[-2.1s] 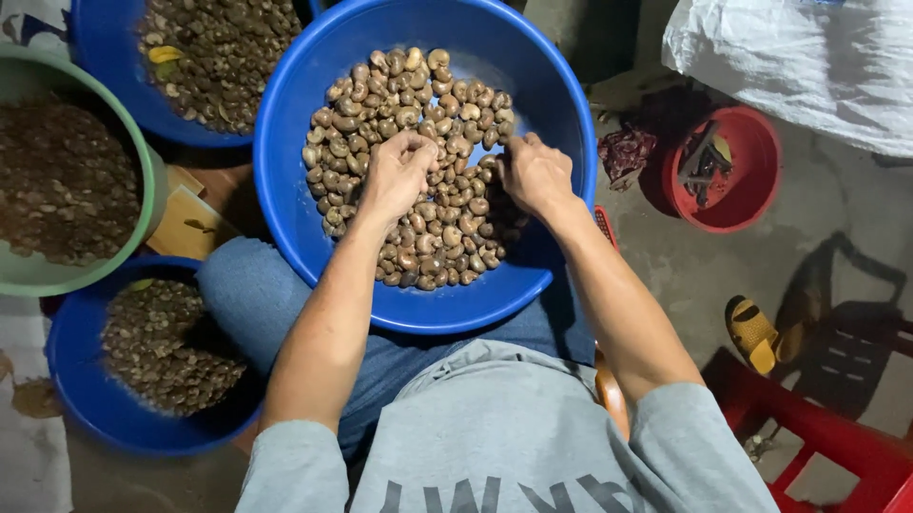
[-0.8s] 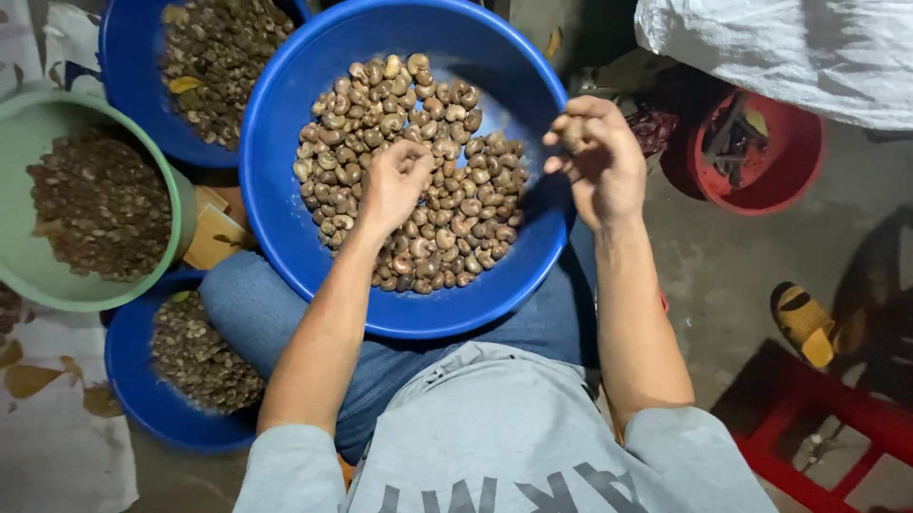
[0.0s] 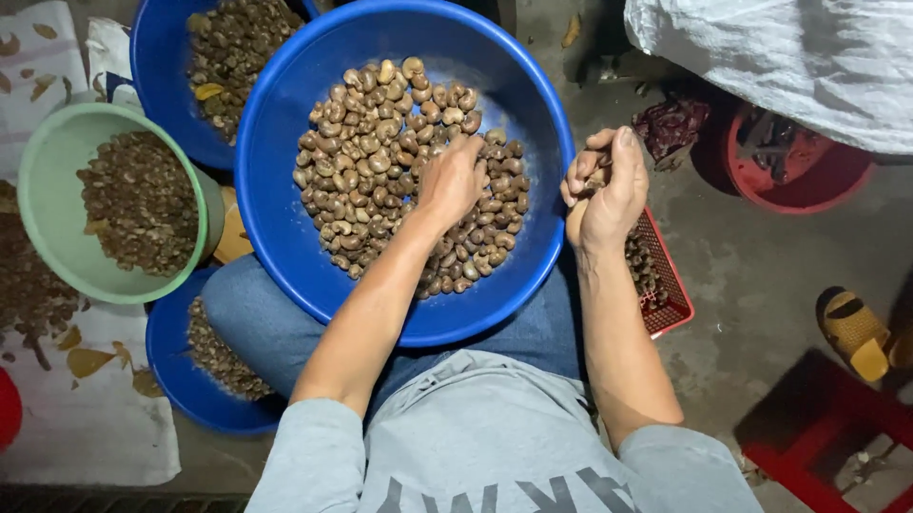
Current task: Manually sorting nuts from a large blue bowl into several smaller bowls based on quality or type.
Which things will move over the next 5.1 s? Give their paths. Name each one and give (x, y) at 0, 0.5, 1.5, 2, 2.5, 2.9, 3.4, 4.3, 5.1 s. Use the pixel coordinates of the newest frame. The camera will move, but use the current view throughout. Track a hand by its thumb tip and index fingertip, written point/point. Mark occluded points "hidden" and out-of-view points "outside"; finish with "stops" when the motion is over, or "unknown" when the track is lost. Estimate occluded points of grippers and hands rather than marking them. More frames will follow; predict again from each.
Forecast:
handful of cashew nuts: (596, 174) (591, 176) (574, 177) (572, 175) hidden hidden hidden hidden hidden
left hand: (484, 164)/(484, 151) (500, 171)/(490, 152) (505, 218)/(503, 200) (497, 192)/(492, 191) (411, 198)/(414, 181) (427, 222)/(445, 203) (397, 196)/(405, 173) (407, 218)/(429, 195) (358, 176)/(360, 181)
right hand: (634, 133)/(597, 140) (626, 133)/(592, 140) (602, 132)/(573, 141) (598, 133)/(569, 145) (438, 183)/(425, 158) (495, 211)/(470, 178) (467, 183)/(456, 172) (427, 157)/(395, 129) (399, 170)/(402, 156)

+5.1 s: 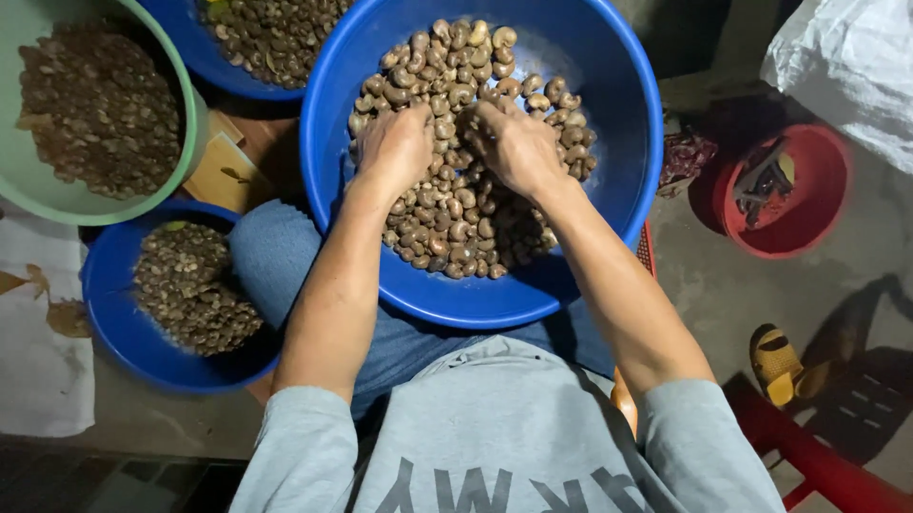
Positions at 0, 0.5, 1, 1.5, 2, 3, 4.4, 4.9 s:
left hand: (432, 131)/(427, 137) (429, 157)/(447, 129) (443, 160)/(458, 130) (453, 133)/(461, 119) (454, 153)/(465, 143) (469, 108)/(478, 102) (420, 130)/(425, 115) (430, 112)/(426, 139)
right hand: (471, 136)/(478, 123) (497, 137)/(495, 126) (497, 134)/(501, 111) (584, 96)/(571, 75) (492, 165)/(498, 153) (556, 117)/(566, 97) (496, 154)/(500, 142) (498, 150)/(507, 147)

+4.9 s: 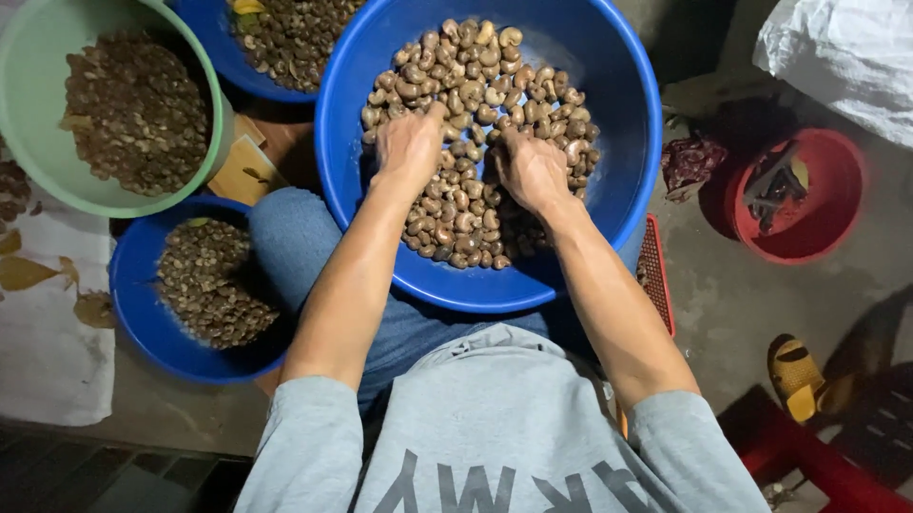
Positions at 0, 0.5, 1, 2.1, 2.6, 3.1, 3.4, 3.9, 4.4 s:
left hand: (438, 116)/(434, 141) (449, 111)/(444, 124) (425, 77)/(438, 101) (453, 131)/(457, 128) (464, 118)/(467, 109) (454, 118)/(443, 93) (440, 75)/(444, 73) (422, 54)/(426, 67) (431, 70)/(438, 75)
right hand: (503, 152)/(512, 149) (494, 148)/(491, 135) (498, 150)/(500, 145) (532, 70)/(524, 90) (510, 146)/(512, 137) (521, 120)/(519, 94) (493, 92)/(481, 72) (476, 113)/(481, 115) (489, 87)/(471, 57)

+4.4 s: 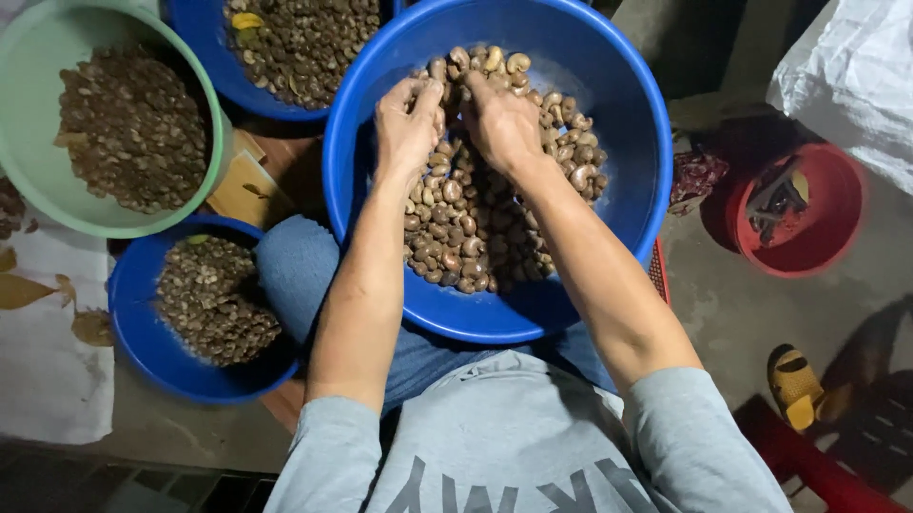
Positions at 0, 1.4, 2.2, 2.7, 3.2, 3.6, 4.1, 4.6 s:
left hand: (436, 88)/(443, 92) (429, 157)/(431, 144) (406, 198)/(414, 189) (407, 201)/(416, 198) (450, 185)/(452, 167) (427, 150)/(458, 110) (445, 133)/(440, 114) (443, 137)/(451, 105)
right hand: (493, 102)/(475, 72) (572, 176)/(542, 186) (645, 279)/(651, 288) (693, 283)/(701, 256) outside (498, 349)/(465, 340) (491, 135)/(493, 127) (474, 123)/(485, 86)

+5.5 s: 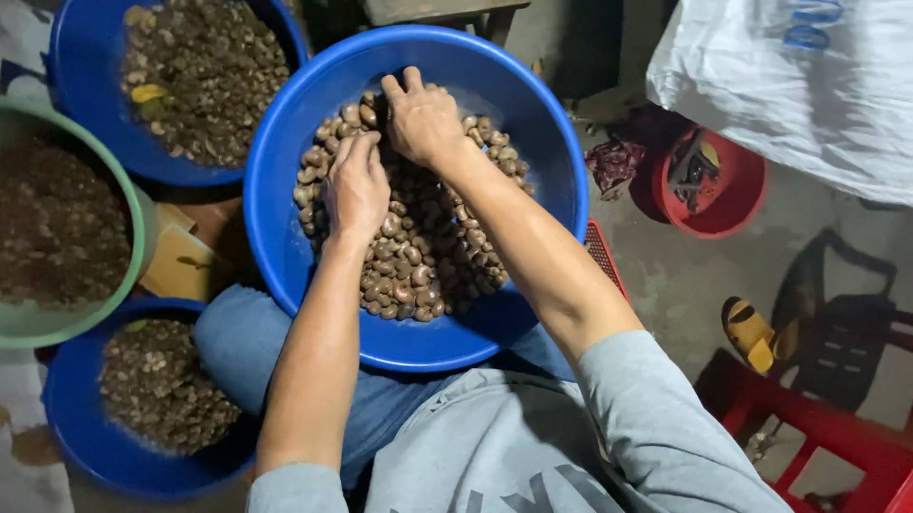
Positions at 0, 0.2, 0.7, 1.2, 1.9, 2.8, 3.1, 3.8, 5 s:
left hand: (374, 157)/(379, 136) (379, 157)/(383, 138) (401, 174)/(402, 136) (392, 156)/(384, 130) (388, 161)/(386, 150) (400, 157)/(401, 152) (368, 149)/(374, 137) (355, 150)/(360, 137) (359, 155)/(357, 149)
right hand: (392, 116)/(397, 84) (399, 112)/(399, 85) (402, 146)/(410, 134) (466, 132)/(465, 115) (434, 111)/(430, 81) (516, 184)/(517, 162) (456, 180)/(451, 142) (461, 222)/(458, 189) (457, 187)/(455, 165)

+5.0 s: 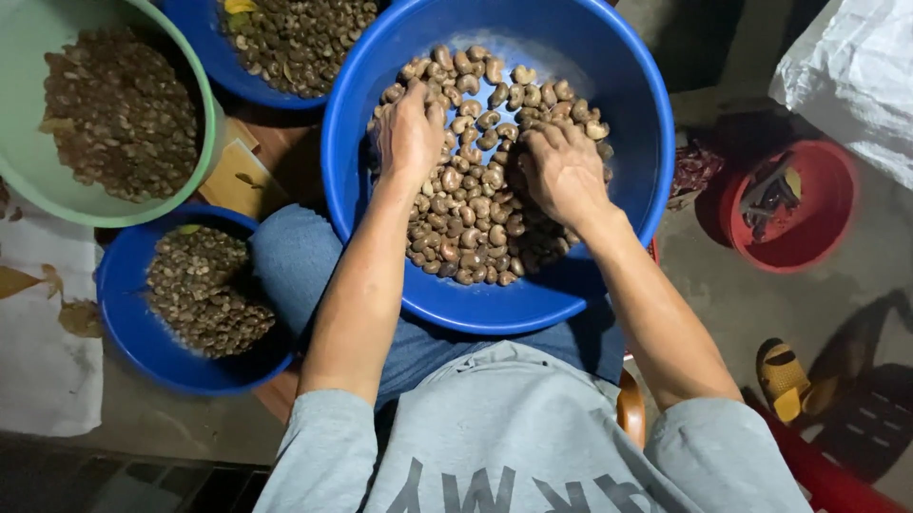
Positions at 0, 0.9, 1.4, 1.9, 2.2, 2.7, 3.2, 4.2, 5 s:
left hand: (433, 107)/(433, 101) (426, 106)/(423, 88) (415, 89)/(408, 81) (416, 92)/(413, 77) (432, 96)/(433, 93) (482, 131)/(490, 106) (456, 133)/(466, 100) (389, 130)/(388, 113) (404, 155)/(390, 130)
right hand: (527, 158)/(531, 135) (487, 193)/(486, 157) (434, 139)/(427, 87) (503, 196)/(503, 150) (523, 210)/(524, 167) (519, 208)/(523, 171) (514, 196)/(521, 168) (488, 145)/(504, 111) (474, 159)/(489, 109)

